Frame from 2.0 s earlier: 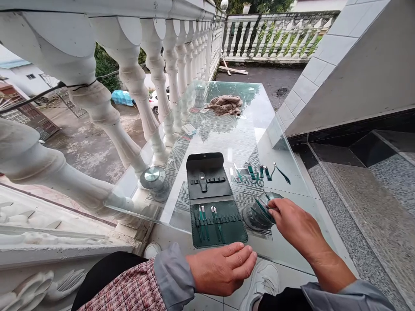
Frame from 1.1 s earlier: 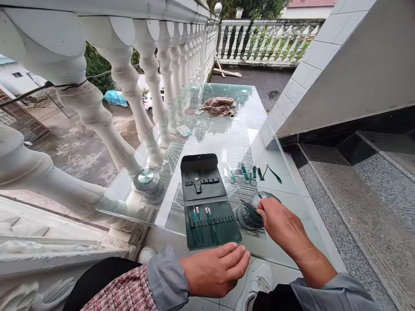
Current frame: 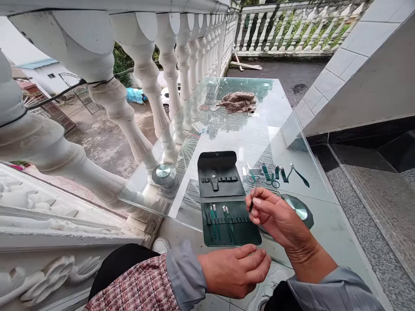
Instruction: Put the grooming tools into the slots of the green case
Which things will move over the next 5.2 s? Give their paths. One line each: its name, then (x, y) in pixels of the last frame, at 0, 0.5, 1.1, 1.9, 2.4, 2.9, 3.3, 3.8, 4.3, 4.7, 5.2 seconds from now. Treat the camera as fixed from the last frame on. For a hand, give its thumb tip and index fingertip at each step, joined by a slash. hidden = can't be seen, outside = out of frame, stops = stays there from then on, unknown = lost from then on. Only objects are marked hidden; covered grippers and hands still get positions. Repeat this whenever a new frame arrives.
green-handled nail file: (253, 199) (241, 197) (237, 198) (233, 200) (233, 200) (234, 200) (233, 205) (235, 209) (237, 214) stops
right hand: (253, 198)/(253, 197) (238, 196)/(242, 204) (234, 202)/(241, 210) (233, 202)/(240, 208) (234, 203)/(239, 209) (235, 203)/(241, 208) (235, 209)/(241, 215) (235, 195)/(232, 196) (237, 199)/(236, 203) stops

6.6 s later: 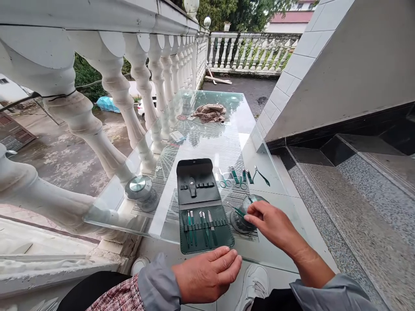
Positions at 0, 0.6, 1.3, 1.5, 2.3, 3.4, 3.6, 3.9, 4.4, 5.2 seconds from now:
slim green manicure pick: (241, 214) (238, 214) (260, 191) (255, 192) (250, 205) (199, 208) (198, 208) (198, 210) (198, 212) (196, 213)
left hand: (230, 282)/(240, 268) (229, 285)/(238, 268) (229, 284)/(239, 269) (229, 285)/(238, 269) (229, 285)/(239, 270) (228, 290)/(236, 272) (228, 290)/(236, 274) (226, 286)/(232, 275) stops
right hand: (249, 215)/(251, 217) (247, 216)/(248, 222) (257, 201)/(258, 192) (252, 204)/(251, 197) (246, 204)/(249, 211) (199, 207)/(198, 208) (197, 208)/(197, 211) (198, 209)/(201, 215) (198, 213)/(201, 218) (200, 203)/(194, 206)

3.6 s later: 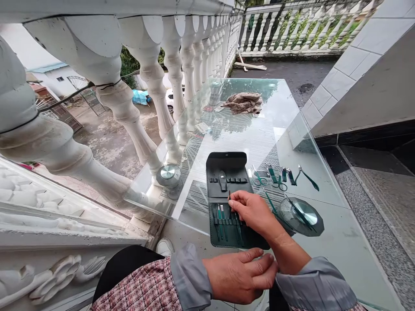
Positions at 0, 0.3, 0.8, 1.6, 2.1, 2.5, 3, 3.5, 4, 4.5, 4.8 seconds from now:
slim green manicure pick: (230, 201) (230, 203) (229, 206) (227, 206) (229, 211) (231, 212) (232, 214) (232, 219) (235, 221) (237, 225) (237, 225)
right hand: (230, 201)/(229, 204) (230, 203)/(233, 209) (229, 206)/(232, 212) (233, 196)/(225, 199) (234, 200)/(226, 205) (236, 200)/(226, 203) (235, 202)/(225, 207) (235, 205)/(224, 210) (235, 208)/(225, 211) (244, 200)/(233, 192) (285, 191)/(282, 184)

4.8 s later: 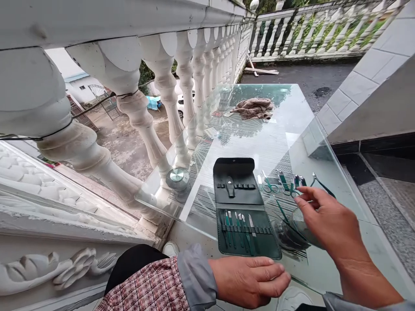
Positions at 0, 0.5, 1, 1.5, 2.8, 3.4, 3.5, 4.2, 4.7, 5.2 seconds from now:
thin green manicure tool: hidden hidden hidden hidden (293, 226) (292, 237) (292, 242) (301, 277) (312, 243) (253, 213)
right hand: (297, 199)/(295, 192) (287, 207)/(287, 211) (294, 211)/(289, 215) (296, 212)/(289, 215) (298, 214)/(298, 218) (299, 236)/(288, 235) (301, 244)/(290, 242) (306, 277)/(309, 284) (312, 248)/(309, 243) (252, 201)/(252, 198)

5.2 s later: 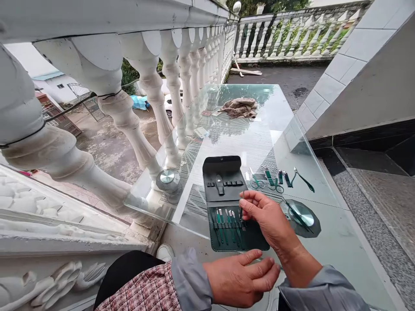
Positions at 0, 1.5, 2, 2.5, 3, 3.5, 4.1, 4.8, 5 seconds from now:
thin green manicure tool: (241, 210) (222, 205) (222, 213) (225, 219) (230, 227) stops
left hand: (264, 293)/(273, 276) (258, 288)/(263, 284) (259, 289)/(267, 279) (258, 289)/(266, 280) (259, 289)/(267, 278) (258, 287)/(267, 279) (256, 286)/(258, 285) (259, 288)/(266, 277) (260, 287)/(268, 276)
right hand: (239, 198)/(240, 195) (222, 199)/(217, 196) (226, 207)/(219, 206) (230, 208)/(222, 211) (238, 205)/(226, 202) (243, 226)/(240, 232) (243, 239)/(234, 240) (264, 221)/(250, 212) (267, 220)/(257, 213)

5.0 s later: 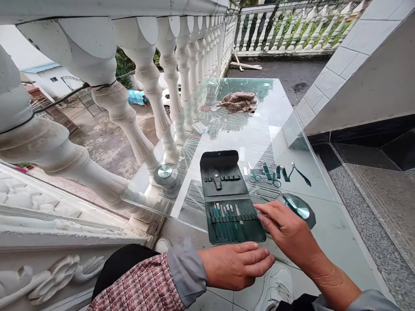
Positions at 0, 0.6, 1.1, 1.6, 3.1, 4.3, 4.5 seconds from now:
left hand: (256, 278)/(264, 267) (252, 275)/(257, 274) (247, 272)/(252, 274) (249, 273)/(252, 275) (247, 271)/(251, 272) (248, 274)/(251, 275) (245, 272)/(248, 276)
right hand: (264, 213)/(255, 206) (242, 233)/(232, 223) (231, 245)/(223, 230) (228, 248)/(220, 232) (241, 235)/(234, 206) (237, 228)/(229, 206) (234, 231)/(227, 208)

